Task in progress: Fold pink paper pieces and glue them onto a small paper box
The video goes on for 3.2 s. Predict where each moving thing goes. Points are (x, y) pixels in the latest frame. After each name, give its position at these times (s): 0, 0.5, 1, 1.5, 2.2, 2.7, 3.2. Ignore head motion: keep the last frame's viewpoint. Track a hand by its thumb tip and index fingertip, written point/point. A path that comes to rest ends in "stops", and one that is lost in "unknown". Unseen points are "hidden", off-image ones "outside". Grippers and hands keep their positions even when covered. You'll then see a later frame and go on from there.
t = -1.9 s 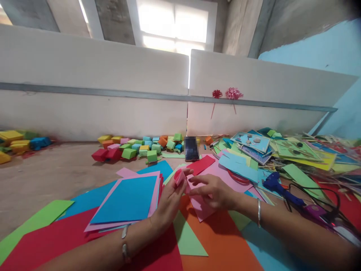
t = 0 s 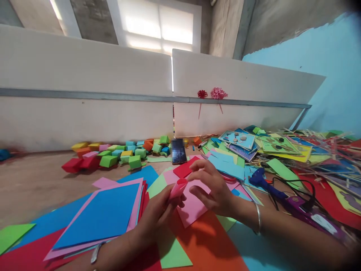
folded pink paper: (178, 188) (182, 197) (189, 201) (186, 199) (185, 213) (186, 211) (188, 214)
left hand: (178, 195)/(183, 196) (183, 204)/(187, 207) (190, 217)/(189, 224) (184, 209)/(186, 218) (185, 214)/(181, 220) (180, 213)/(181, 220) (180, 213)/(182, 221)
right hand: (191, 187)/(188, 182) (188, 201)/(191, 198) (197, 190)/(202, 194) (194, 190)/(195, 192) (187, 221)/(191, 223) (183, 225)/(191, 212) (184, 229)/(191, 214)

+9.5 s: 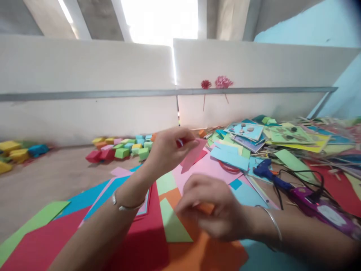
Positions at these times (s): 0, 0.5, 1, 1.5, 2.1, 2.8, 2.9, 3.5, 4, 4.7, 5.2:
folded pink paper: (193, 151) (196, 163) (203, 156) (197, 131) (211, 140) (192, 158) (193, 158) (195, 169) stops
left hand: (196, 140)/(193, 146) (201, 147)/(196, 153) (201, 149)/(199, 151) (215, 143)/(215, 148) (201, 155)/(212, 149) (182, 165)/(185, 162) (184, 167)/(188, 165) (190, 173)/(191, 172) (190, 174)/(191, 174) (188, 174)/(191, 170) (190, 172)/(191, 169)
right hand: (184, 214)/(184, 225) (205, 147)/(205, 153) (214, 147)/(211, 154) (210, 155)/(205, 160) (203, 147)/(206, 149) (208, 153)/(197, 152) (207, 153)/(198, 157) (205, 162)/(206, 167) (203, 163)/(206, 168) (201, 163)/(200, 167) (193, 168)/(197, 168)

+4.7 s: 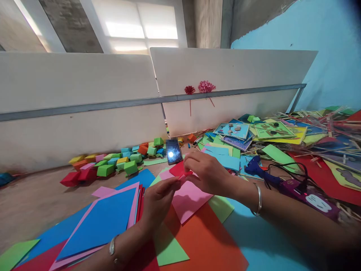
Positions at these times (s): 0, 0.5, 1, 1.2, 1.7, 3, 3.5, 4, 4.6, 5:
folded pink paper: (184, 178) (182, 179) (182, 179) (181, 179) (182, 180) (189, 192) (186, 193) (187, 195) (188, 196) (184, 196)
left hand: (178, 184)/(181, 180) (180, 182)/(181, 179) (180, 183)/(184, 180) (179, 183)/(183, 179) (179, 184)/(184, 180) (182, 189)/(183, 190) (179, 195)/(181, 205) unknown
right hand: (189, 171)/(189, 175) (182, 177)/(186, 177) (181, 177)/(186, 177) (181, 177)/(185, 176) (181, 178)/(181, 175) (196, 184)/(195, 187) (194, 186)/(193, 190) (202, 190)/(203, 196) (190, 193)/(195, 181) (191, 211)/(192, 216)

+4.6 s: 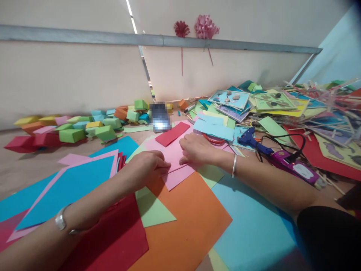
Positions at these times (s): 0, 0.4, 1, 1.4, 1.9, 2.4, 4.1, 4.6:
folded pink paper: (176, 164) (172, 165) (180, 162) (177, 165) (178, 150) (168, 145) (165, 154) (170, 159)
left hand: (168, 166)/(166, 176) (167, 170)/(167, 174) (167, 169)/(165, 178) (168, 169)/(166, 177) (169, 164)/(165, 170) (167, 146)/(165, 158) unknown
right hand: (179, 162)/(185, 150) (179, 178)/(180, 182) (204, 177)/(201, 182) (193, 181)/(193, 185) (195, 141)/(189, 141) (173, 145)/(170, 145) (177, 147)/(178, 152) (183, 159)/(174, 159)

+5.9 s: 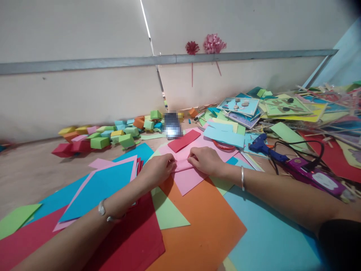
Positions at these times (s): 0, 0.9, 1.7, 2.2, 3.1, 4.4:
folded pink paper: (183, 165) (181, 162) (179, 171) (164, 153) (182, 155) (184, 154)
left hand: (174, 162)/(174, 167) (175, 164)/(172, 160) (170, 170)/(173, 169) (185, 151)/(185, 149) (189, 162)/(190, 159) (182, 157)/(181, 158)
right hand: (191, 158)/(192, 160) (188, 160)/(184, 149) (193, 162)/(192, 165) (186, 155)/(184, 157) (188, 143)/(193, 150) (189, 155)/(190, 163)

